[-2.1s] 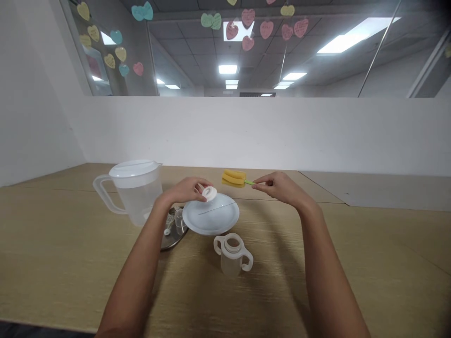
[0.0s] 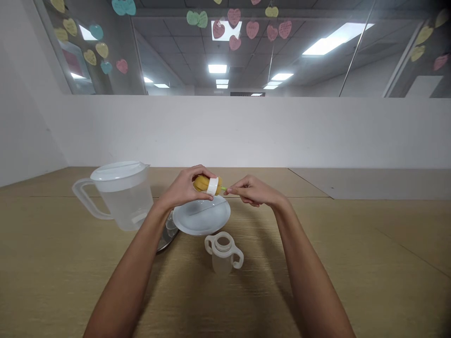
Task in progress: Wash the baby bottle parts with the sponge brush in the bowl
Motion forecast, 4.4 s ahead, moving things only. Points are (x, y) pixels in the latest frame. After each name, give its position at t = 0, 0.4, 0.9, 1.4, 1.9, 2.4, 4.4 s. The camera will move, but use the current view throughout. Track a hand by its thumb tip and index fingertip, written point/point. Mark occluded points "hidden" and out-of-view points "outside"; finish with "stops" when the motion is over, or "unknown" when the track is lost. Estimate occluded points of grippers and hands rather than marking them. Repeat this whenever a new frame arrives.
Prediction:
yellow sponge brush with green handle: (218, 188) (216, 188) (215, 191) (216, 192) (238, 173) (214, 177) (221, 180)
white bottle collar ring: (213, 186) (210, 187) (202, 190) (197, 191) (179, 180) (190, 182) hidden
left hand: (216, 200)/(214, 181) (214, 200)/(214, 183) (207, 196)/(207, 192) (200, 186)/(201, 194) (186, 187)/(184, 175) (196, 189)/(199, 169) unknown
right hand: (228, 192)/(225, 197) (229, 193)/(238, 203) (230, 195)/(230, 203) (230, 196)/(229, 200) (249, 182)/(250, 185) (228, 185)/(227, 190) (233, 187)/(238, 194)

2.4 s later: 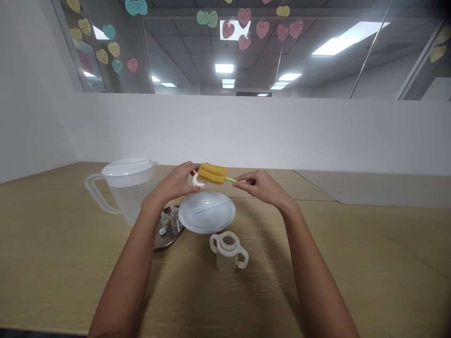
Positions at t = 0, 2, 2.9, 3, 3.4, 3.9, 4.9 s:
yellow sponge brush with green handle: (220, 176) (227, 179) (228, 179) (228, 179) (228, 178) (228, 178) (232, 177)
white bottle collar ring: (198, 180) hidden (163, 217) stops
right hand: (234, 184)/(233, 189) (239, 186)/(244, 194) (240, 186)/(242, 192) stops

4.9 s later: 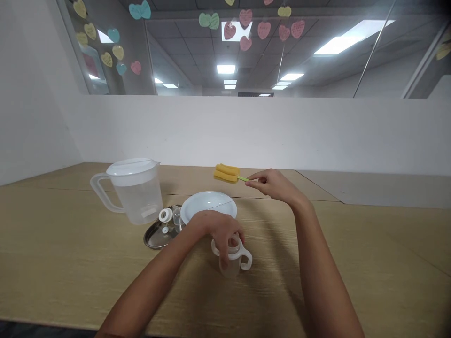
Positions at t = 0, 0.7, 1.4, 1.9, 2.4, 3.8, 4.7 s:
yellow sponge brush with green handle: (235, 176) (235, 171) (224, 184) (225, 185) (222, 183) (222, 185) (218, 183)
clear baby bottle with white handles: (231, 254) (196, 175) (204, 177) (204, 177) (203, 177) (204, 177) (206, 181)
left hand: (227, 270)/(242, 249) (197, 181)/(200, 170) (202, 181)/(213, 176) (204, 184)/(215, 179) (205, 184)/(213, 178) (208, 186)/(216, 180) (207, 186)/(211, 178)
right hand: (246, 183)/(247, 189) (246, 179)/(245, 185) (234, 187)/(248, 199) (232, 188)/(239, 197) (228, 186)/(234, 195) (225, 189)/(229, 194) (230, 183)/(234, 197)

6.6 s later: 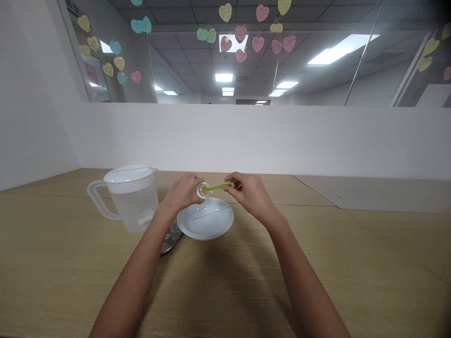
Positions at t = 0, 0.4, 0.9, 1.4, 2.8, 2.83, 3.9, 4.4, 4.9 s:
yellow sponge brush with green handle: (211, 189) (209, 189) (205, 188) (203, 186) (236, 173) (237, 174) (261, 208) (263, 204) (264, 206)
clear baby bottle with white handles: (200, 190) (200, 190) (198, 189) (197, 187) (189, 186) (190, 186) (208, 195) (221, 199) (250, 263)
left hand: (202, 197)/(204, 191) (203, 199)/(206, 191) (201, 200)/(204, 189) (199, 196)/(205, 182) (193, 196)/(196, 183) (194, 196)/(197, 184) (199, 190)/(216, 188) (225, 208)/(226, 172) (245, 273)/(265, 250)
right hand: (228, 188)/(224, 185) (227, 179)/(233, 190) (236, 182)/(228, 184) (236, 184)/(226, 186) (285, 163)/(282, 157) (287, 163)/(283, 157) (282, 165)/(277, 158) (289, 165)/(285, 157) (291, 166)/(288, 159)

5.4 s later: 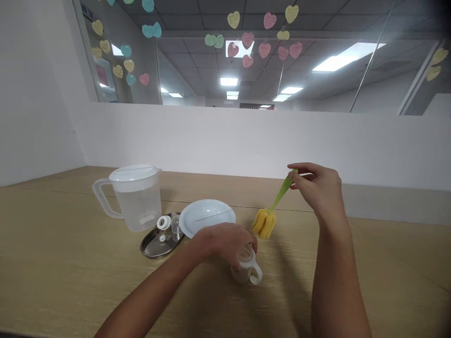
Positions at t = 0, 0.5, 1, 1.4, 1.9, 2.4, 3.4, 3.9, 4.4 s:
yellow sponge brush with green handle: (270, 213) (266, 229) (257, 235) (255, 241) (256, 245) stops
clear baby bottle with white handles: (245, 264) (236, 256) stops
left hand: (240, 275)/(254, 257) (238, 264)/(240, 246) (214, 213)/(211, 194) (194, 199)/(189, 186) (186, 203)/(182, 192) (175, 213)/(177, 203) (171, 222)/(171, 216) (169, 227)/(168, 221) unknown
right hand: (292, 175)/(287, 169) (274, 184)/(269, 180) (258, 195)/(255, 190) (250, 210)/(247, 203) (243, 215)/(246, 215) (248, 215)/(248, 213) (240, 198)/(240, 198) (247, 205)/(247, 205) (247, 206)/(248, 205)

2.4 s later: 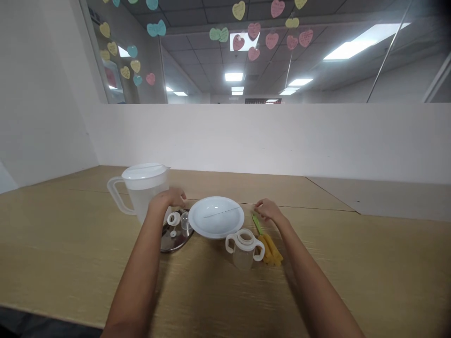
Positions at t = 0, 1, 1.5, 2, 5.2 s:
white bottle collar ring: (173, 219) (174, 219) (175, 221) hidden (176, 232)
left hand: (184, 209)/(186, 200) (180, 218)/(180, 212) (178, 222)/(178, 216) unknown
right hand: (256, 212)/(256, 210) (248, 195)/(248, 195) (255, 202)/(255, 201) stops

